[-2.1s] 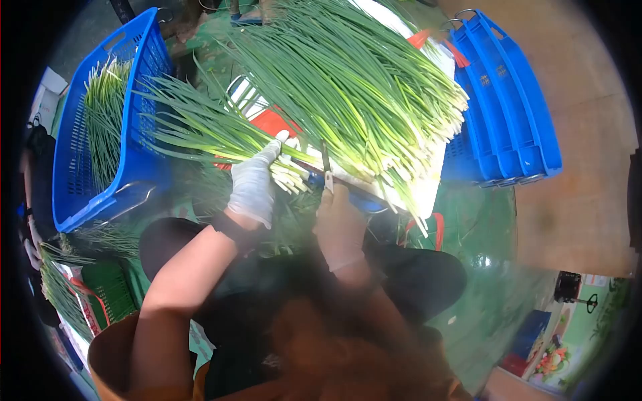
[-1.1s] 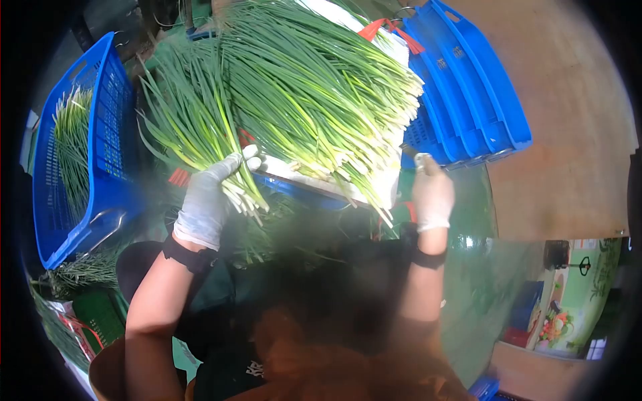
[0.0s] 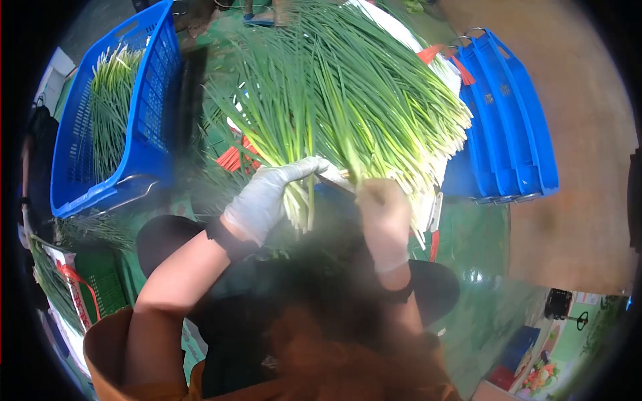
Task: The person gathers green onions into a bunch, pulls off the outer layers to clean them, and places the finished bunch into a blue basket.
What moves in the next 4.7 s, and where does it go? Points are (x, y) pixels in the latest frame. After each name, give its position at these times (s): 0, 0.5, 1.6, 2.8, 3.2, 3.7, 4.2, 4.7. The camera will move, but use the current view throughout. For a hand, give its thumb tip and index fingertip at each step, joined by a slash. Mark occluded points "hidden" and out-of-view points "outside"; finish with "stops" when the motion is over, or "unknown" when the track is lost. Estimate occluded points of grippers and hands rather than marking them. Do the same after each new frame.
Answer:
bunch of green onions: (283, 135) (278, 137) (256, 120) (287, 133) (295, 136) (289, 113) (281, 121) (300, 137)
left hand: (314, 163)/(323, 156) (310, 166)/(319, 160) (289, 143)/(299, 137) (299, 158)/(309, 156) (311, 165)/(319, 161) (304, 134)/(313, 136) (304, 149)/(311, 136) (322, 168)/(332, 165)
right hand: (361, 191)/(368, 190) (333, 193)/(326, 194) (350, 230)/(343, 230) (307, 238)/(314, 244) (313, 244)/(322, 251) (313, 230)/(319, 231) (422, 166)/(431, 161) (331, 216)/(331, 206)

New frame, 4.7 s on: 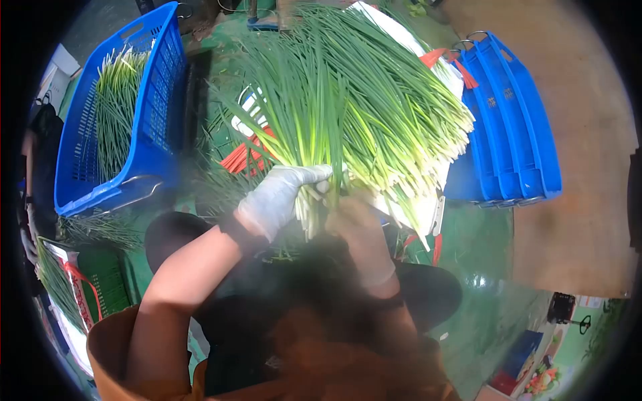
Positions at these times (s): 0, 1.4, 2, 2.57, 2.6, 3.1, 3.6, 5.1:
bunch of green onions: (303, 140) (285, 141) (259, 129) (295, 147) (289, 146) (272, 130) (252, 122) (298, 151)
left hand: (325, 171)/(334, 168) (297, 184)/(303, 164) (289, 152)/(300, 148) (311, 180)/(315, 159) (308, 179)/(311, 157) (290, 155)/(302, 151) (288, 148)/(300, 141) (315, 191)/(323, 184)
right hand: (334, 218)/(333, 208) (305, 203)/(306, 208) (335, 190)/(343, 186) (320, 207)/(322, 208) (323, 210)/(325, 211) (416, 157)/(421, 155) (398, 172)/(403, 169) (315, 207)/(326, 206)

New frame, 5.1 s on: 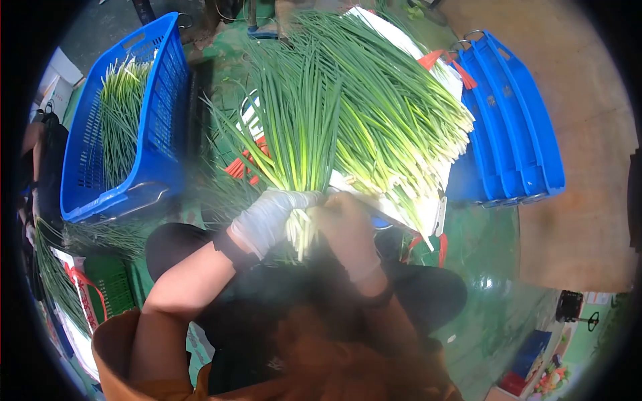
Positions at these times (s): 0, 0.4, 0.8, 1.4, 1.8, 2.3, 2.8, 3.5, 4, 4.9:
bunch of green onions: (299, 155) (293, 151) (137, 143) (113, 118) (128, 120) stops
bunch of green onions: hidden hidden hidden hidden hidden (315, 151) (269, 143) (269, 154) (165, 128) (266, 127)
left hand: (316, 194)/(324, 187) (314, 197)/(325, 186) (123, 216)/(155, 191) (138, 165)/(136, 162) (130, 59)/(123, 54) (337, 178)/(343, 172) (299, 171)/(304, 164) (308, 181)/(315, 164) (180, 119)/(193, 112) (291, 131)/(291, 129)
right hand: (317, 210)/(327, 209) (327, 230)/(330, 232) (342, 263)/(348, 260) (328, 270)/(333, 260) (430, 161)/(436, 149) (352, 214)/(363, 208) (354, 190)/(353, 205) (344, 197)/(329, 204) (310, 242)/(314, 229) (353, 229)/(359, 226)

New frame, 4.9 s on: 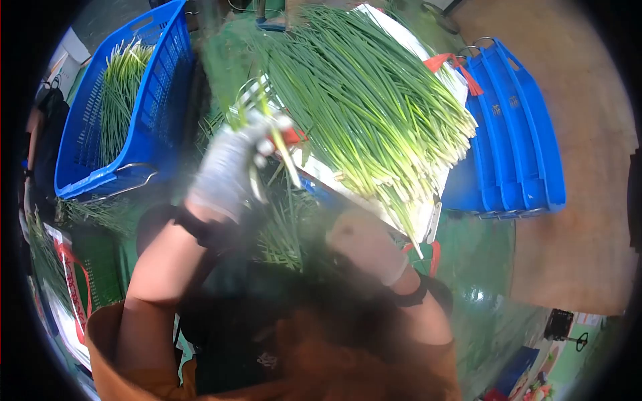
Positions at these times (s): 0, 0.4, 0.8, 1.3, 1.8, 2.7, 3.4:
bunch of green onions: (251, 112) (269, 133) (279, 148) (299, 156) (242, 127) (262, 137) (211, 111)
left hand: (276, 117)/(277, 116) (296, 142)/(308, 147) (307, 160)/(316, 158) (328, 179)/(334, 171) (285, 130)/(295, 124) (290, 138)/(298, 143) (238, 114)/(244, 107)
right hand: (337, 227)/(344, 225) (359, 178)/(367, 183) (345, 196)/(346, 201) (326, 204)/(333, 204) (357, 167)/(363, 171) (353, 176)/(363, 182) (305, 247)/(315, 241)

